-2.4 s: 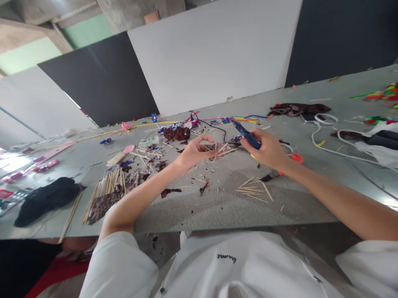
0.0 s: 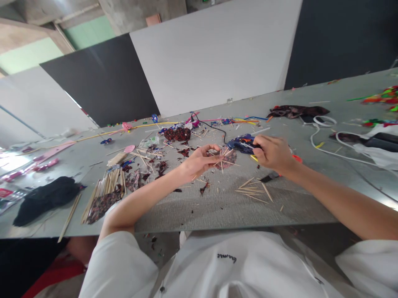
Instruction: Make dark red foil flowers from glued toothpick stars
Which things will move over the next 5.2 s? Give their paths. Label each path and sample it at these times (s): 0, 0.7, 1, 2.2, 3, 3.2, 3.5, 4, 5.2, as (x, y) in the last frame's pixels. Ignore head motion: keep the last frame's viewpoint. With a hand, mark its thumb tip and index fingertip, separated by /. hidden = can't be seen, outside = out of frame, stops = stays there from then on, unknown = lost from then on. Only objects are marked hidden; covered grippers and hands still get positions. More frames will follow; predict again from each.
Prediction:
blue-handled cutters: (244, 147) (248, 145) (248, 148) (244, 151) (243, 153) (244, 153) (245, 145) (240, 138) (229, 149)
dark red foil flower with toothpick star: (223, 157) (218, 150) (217, 152) (216, 158) (214, 159) (214, 159) (221, 154) (224, 146) (214, 154)
left hand: (224, 158)/(219, 152) (215, 145)/(211, 142) (216, 145)/(213, 144) (221, 152)/(215, 149) (222, 152)/(213, 151) (222, 154)/(214, 153) (220, 148)/(222, 152) (227, 165)/(220, 148) (216, 155)/(213, 146)
right hand: (250, 148)/(254, 149) (243, 155)/(249, 135) (243, 158)/(253, 135) (241, 157)/(253, 137) (239, 159)/(251, 143) (240, 160)/(254, 146) (241, 154)/(256, 146) (241, 141)/(252, 149) (229, 152)/(246, 162)

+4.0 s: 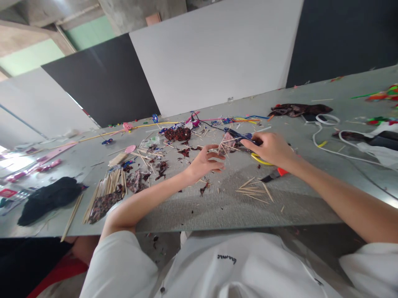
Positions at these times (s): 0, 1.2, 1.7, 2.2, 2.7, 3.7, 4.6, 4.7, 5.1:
blue-handled cutters: (240, 137) (229, 149) (232, 147) (232, 148) (232, 148) (235, 146) (232, 151) (233, 151) (235, 147)
dark red foil flower with toothpick star: (225, 146) (215, 154) (214, 151) (214, 152) (215, 153) (218, 161) (218, 160) (218, 160) (219, 165)
left hand: (227, 165)/(220, 148) (216, 155)/(213, 146) (213, 146)/(214, 148) (215, 149)/(215, 150) (217, 151)/(217, 151) (223, 160)/(221, 161) (223, 160)/(221, 160) (223, 160)/(221, 161) (225, 164)/(221, 165)
right hand: (241, 141)/(253, 149) (229, 152)/(246, 162) (232, 149)/(248, 161) (232, 150)/(247, 163) (232, 150)/(247, 163) (234, 149)/(245, 154) (232, 154)/(249, 161) (232, 154)/(250, 162) (234, 150)/(245, 156)

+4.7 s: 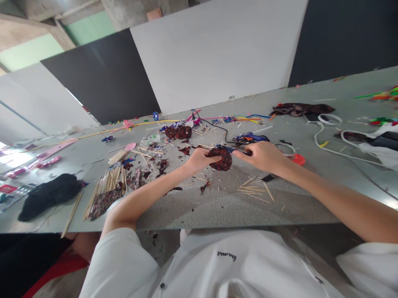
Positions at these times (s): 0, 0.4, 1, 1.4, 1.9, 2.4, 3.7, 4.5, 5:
blue-handled cutters: (234, 150) (236, 146) (232, 156) (231, 157) (231, 158) (235, 150) (234, 152) (233, 157) (233, 158)
dark red foil flower with toothpick star: (220, 159) (220, 163) (220, 169) (220, 169) (219, 169) (218, 160) (221, 168) stops
left hand: (224, 158)/(222, 159) (226, 162)/(222, 164) (224, 171)/(220, 171) (223, 171)/(222, 170) (224, 171)/(219, 170) (224, 158)/(221, 160) (226, 169)/(218, 171) stops
right hand: (233, 153)/(251, 161) (236, 148)/(246, 155) (232, 158)/(244, 160) (232, 160)/(247, 162) (232, 160)/(249, 165) (234, 153)/(251, 161) (233, 154)/(246, 158) (234, 159)/(248, 162) (233, 159)/(250, 164)

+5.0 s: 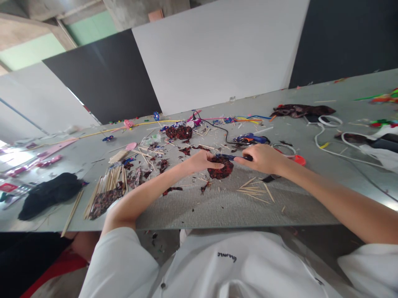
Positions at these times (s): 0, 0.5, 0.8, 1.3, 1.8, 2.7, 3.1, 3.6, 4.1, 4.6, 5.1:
blue-handled cutters: (233, 158) (233, 158) (233, 158) (237, 147) (244, 139) (310, 99) (278, 117) (274, 129) stops
dark red foil flower with toothpick star: (220, 167) (220, 167) (220, 168) (221, 167) (219, 158) (225, 175) stops
left hand: (226, 169)/(216, 170) (225, 170)/(217, 170) (226, 170)/(219, 170) (226, 168)/(220, 169) (220, 156)/(222, 156) (219, 176)/(222, 171) (221, 175)/(225, 171) (209, 165)/(214, 163) stops
right hand: (234, 159)/(250, 164) (234, 160)/(253, 166) (234, 159)/(253, 165) (238, 148)/(252, 159) (244, 141)/(254, 153) (307, 103)/(322, 118) (275, 118)/(294, 123) (271, 131)/(286, 134) (271, 132)/(285, 130) stops

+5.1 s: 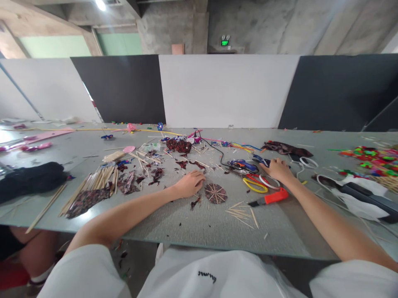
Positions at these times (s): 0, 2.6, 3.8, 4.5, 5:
blue-handled cutters: (262, 161) (262, 162) (248, 152) (225, 172) (222, 178)
long wooden skewer: hidden hidden (217, 159) (224, 166) (222, 163)
left hand: (202, 182)/(206, 183) (158, 160)/(155, 160) (200, 174)/(200, 176) (207, 182)/(206, 183) (208, 181)/(205, 183)
right hand: (261, 164)/(271, 164) (260, 165)/(271, 164) (247, 157)/(246, 152) (225, 178)/(225, 172) (221, 182)/(226, 184)

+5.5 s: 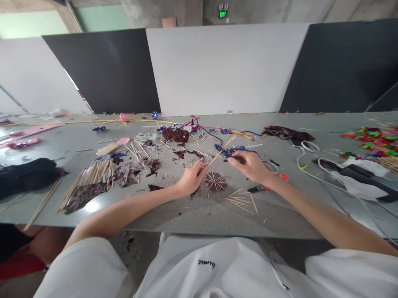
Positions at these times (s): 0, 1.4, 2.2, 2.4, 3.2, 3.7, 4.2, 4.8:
blue-handled cutters: (229, 155) (232, 155) (229, 156) (229, 156) (220, 142) (225, 130) (230, 127) (258, 144)
long wooden skewer: (221, 151) (220, 154) (219, 153) (220, 152) (211, 144) (208, 126) (210, 127) (209, 159)
left hand: (207, 169)/(205, 171) (209, 172)/(200, 179) (208, 172)/(201, 179) (208, 172)/(201, 179) (203, 153)/(199, 162) (203, 129)/(204, 135) (205, 126)/(205, 131) (202, 168)/(207, 166)
right hand: (227, 160)/(231, 164) (229, 160)/(236, 165) (228, 161)/(237, 168) (227, 160)/(238, 168) (220, 143)/(231, 157) (219, 122)/(224, 134) (225, 117)/(229, 131) (258, 145)/(270, 153)

